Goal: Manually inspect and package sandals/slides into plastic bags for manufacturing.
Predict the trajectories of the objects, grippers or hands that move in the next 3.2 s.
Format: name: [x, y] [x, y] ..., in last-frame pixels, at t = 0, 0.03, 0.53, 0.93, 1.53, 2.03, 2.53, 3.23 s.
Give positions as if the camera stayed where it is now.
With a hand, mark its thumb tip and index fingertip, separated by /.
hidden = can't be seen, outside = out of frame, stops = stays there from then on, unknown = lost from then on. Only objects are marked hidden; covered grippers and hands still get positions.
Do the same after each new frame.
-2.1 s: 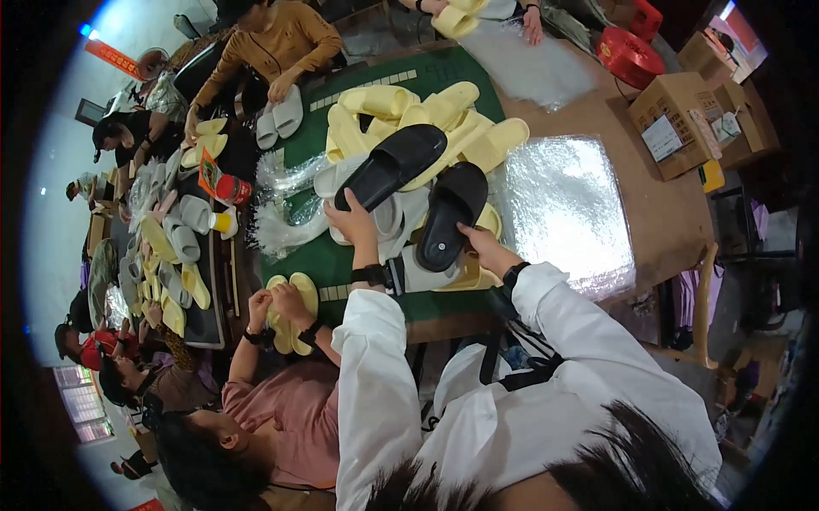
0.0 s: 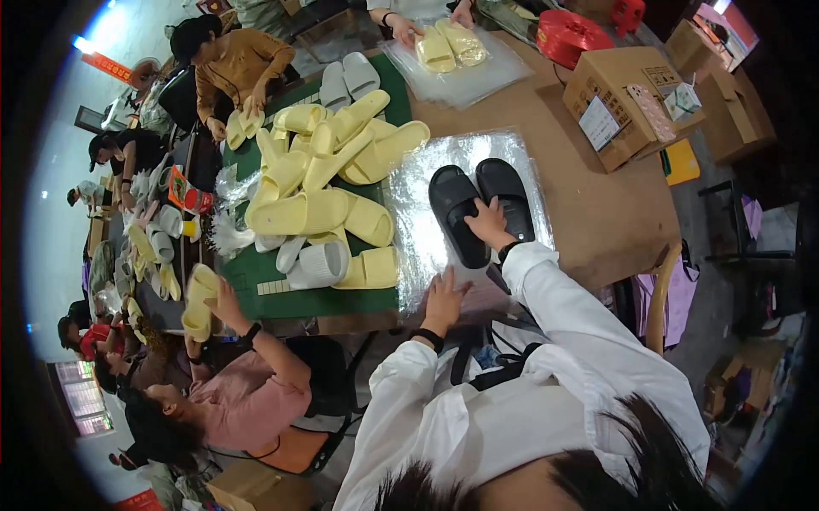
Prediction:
black slide sandal: [457, 215] [460, 214] [515, 268] [510, 300] [510, 288] [507, 276] [505, 242] [488, 217]
black slide sandal: [507, 199] [509, 199] [538, 249] [527, 264] [547, 253] [553, 256] [555, 238] [541, 214]
clear plastic bag: [467, 224] [467, 224] [460, 220] [468, 222] [465, 223] [480, 223] [503, 220] [503, 220]
left hand: [460, 294]/[470, 282] [460, 294]/[470, 282] [459, 291]/[464, 267] [456, 269]/[463, 247] [466, 265]/[488, 242] [491, 278]/[519, 256] [495, 276]/[514, 254] [487, 300]/[497, 269]
right hand: [468, 219]/[477, 199] [472, 217]/[479, 199] [549, 272]/[549, 266] [545, 296]/[542, 291] [528, 287]/[529, 279] [528, 283]/[530, 271] [529, 258]/[536, 243] [501, 227]/[511, 203]

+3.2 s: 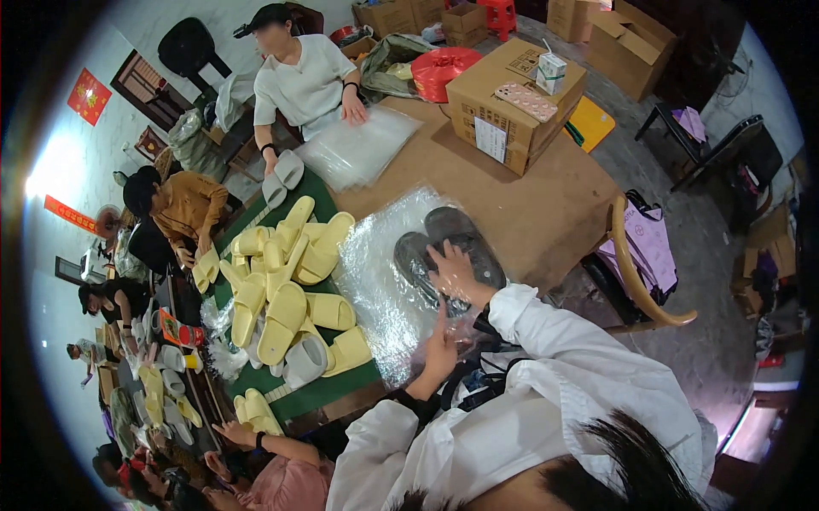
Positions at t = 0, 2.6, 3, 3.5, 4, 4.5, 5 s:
black slide sandal: [424, 268] [479, 211] stops
black slide sandal: [466, 245] [502, 185] stops
clear plastic bag: [433, 266] [503, 211] stops
yellow slide sandal: hidden [281, 332] [287, 322] [288, 279] [296, 283] [369, 260] [423, 296]
yellow slide sandal: hidden [240, 321] [240, 321] [247, 311] [250, 307] [304, 274] [449, 279]
left hand: [451, 338]/[448, 309] [352, 318]/[326, 308] [308, 291]/[277, 296] [278, 275]/[270, 282] [289, 283]/[281, 276] [334, 253]/[346, 241] [439, 307]/[438, 305]
right hand: [437, 272]/[437, 248] [549, 245]/[554, 244] [530, 258]/[530, 249] [487, 280]/[485, 271] [494, 290]/[483, 277] [461, 294]/[454, 267] [463, 271]/[462, 245]

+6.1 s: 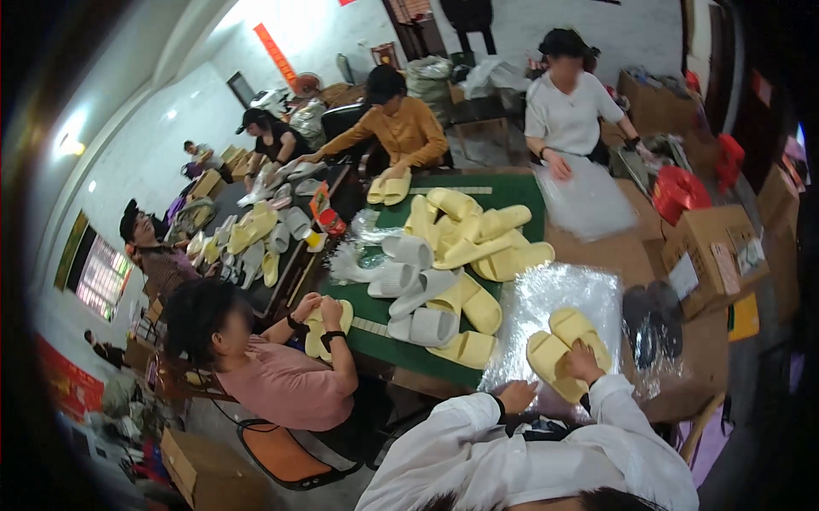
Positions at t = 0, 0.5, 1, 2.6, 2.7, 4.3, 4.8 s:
yellow slide sandal: [554, 365] [591, 363] [597, 401] [575, 344] [580, 345] [556, 335] [556, 335]
yellow slide sandal: [582, 339] [605, 348] [589, 380] [607, 337] [612, 338] [601, 336] [601, 336]
left hand: [527, 400]/[532, 392] [536, 390]/[541, 379] [549, 354]/[548, 352] unknown
right hand: [567, 365]/[567, 356] [604, 359]/[602, 352] [609, 389]/[603, 390] [579, 381]/[578, 371] [583, 378]/[581, 367] unknown

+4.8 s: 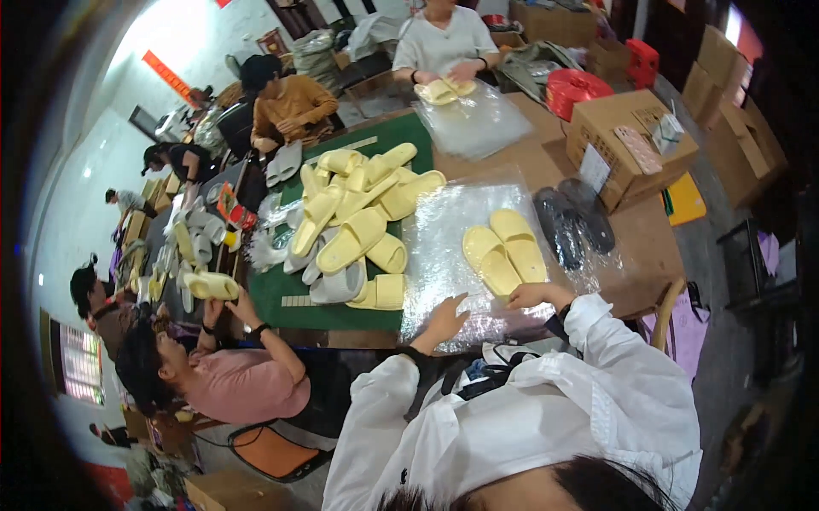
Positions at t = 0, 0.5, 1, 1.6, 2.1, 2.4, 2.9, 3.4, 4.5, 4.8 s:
yellow slide sandal: [490, 261] [490, 261] [490, 261] [490, 261] [490, 261] [490, 261] [490, 261] [490, 261] [475, 280] [469, 260]
yellow slide sandal: [518, 247] [518, 247] [518, 247] [518, 247] [518, 247] [518, 247] [518, 247] [518, 247] [500, 256] [492, 241]
clear plastic bag: [486, 259] [494, 258] [491, 260] [504, 262] [482, 254] [480, 253] [481, 253] [475, 254] [484, 267] [482, 256]
left hand: [466, 313]/[460, 293] [484, 295]/[456, 272] [472, 299]/[472, 302] [473, 322]/[471, 320] [466, 320]/[463, 320] [466, 326]/[463, 325] [464, 330]/[462, 328] [475, 317]/[472, 313] [519, 328]/[522, 328] [521, 325]/[524, 322]
right hand: [509, 307]/[510, 304] [508, 295]/[512, 292] [501, 293]/[504, 290] [540, 296]/[541, 296] [501, 286]/[498, 280] [485, 292]/[481, 292] [508, 281]/[509, 274] [499, 273]/[498, 264] [512, 272]/[499, 277] [504, 268]/[505, 260]

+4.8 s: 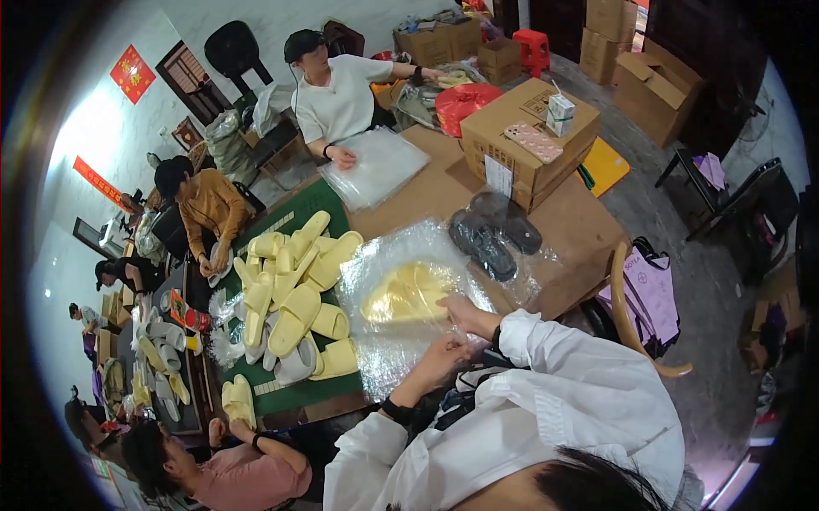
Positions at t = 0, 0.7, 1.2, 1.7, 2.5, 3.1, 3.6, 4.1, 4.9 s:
yellow slide sandal: [403, 305] [463, 213] stops
yellow slide sandal: [420, 280] [486, 194] stops
clear plastic bag: [413, 298] [484, 216] stops
yellow slide sandal: [294, 319] [294, 319] [291, 318] [289, 312] [327, 284] [461, 300] [466, 295] [454, 294] [454, 317]
yellow slide sandal: [257, 308] [257, 308] [257, 308] [257, 308] [294, 283] [426, 305] [427, 308] [423, 316] [453, 330]
left hand: [466, 350]/[469, 347] [417, 354]/[424, 349] [309, 312]/[298, 305] [289, 301]/[256, 306] [310, 275]/[305, 269] [438, 307]/[443, 304] [427, 370]/[427, 358] [429, 381]/[435, 364] [423, 362]/[427, 346]
right hand: [438, 302]/[438, 293] [501, 225]/[503, 227] [467, 301]/[467, 302] [466, 333]/[465, 330] [453, 337]/[451, 335] [482, 322]/[479, 322] [456, 317]/[454, 310] [436, 320]/[437, 309] [468, 313]/[464, 314]

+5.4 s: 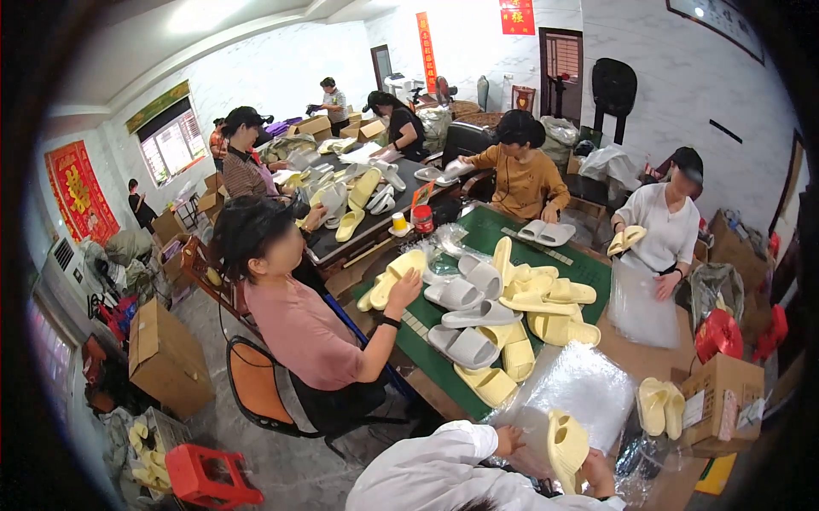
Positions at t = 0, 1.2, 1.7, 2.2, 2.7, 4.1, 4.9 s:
yellow slide sandal: [573, 445] [569, 461] [601, 469] [600, 468] [582, 441] [595, 420] [604, 432]
yellow slide sandal: [562, 454] [560, 481] [568, 472] [571, 459] [557, 423] [573, 417] [585, 425]
clear plastic bag: [569, 402] [570, 411] [574, 414] [589, 413] [588, 407] [590, 420] [598, 419]
left hand: [513, 447]/[527, 442] [549, 430]/[551, 429] [561, 420]/[565, 410] [555, 440]/[571, 428] [539, 439]/[562, 434] [592, 383]/[599, 383] [563, 409]/[579, 398]
right hand: [580, 452]/[573, 449] [576, 475]/[571, 471] [581, 476]/[581, 473] [574, 466]/[574, 468] [551, 435]/[555, 437] [613, 452]/[636, 447] [655, 397]/[645, 393]

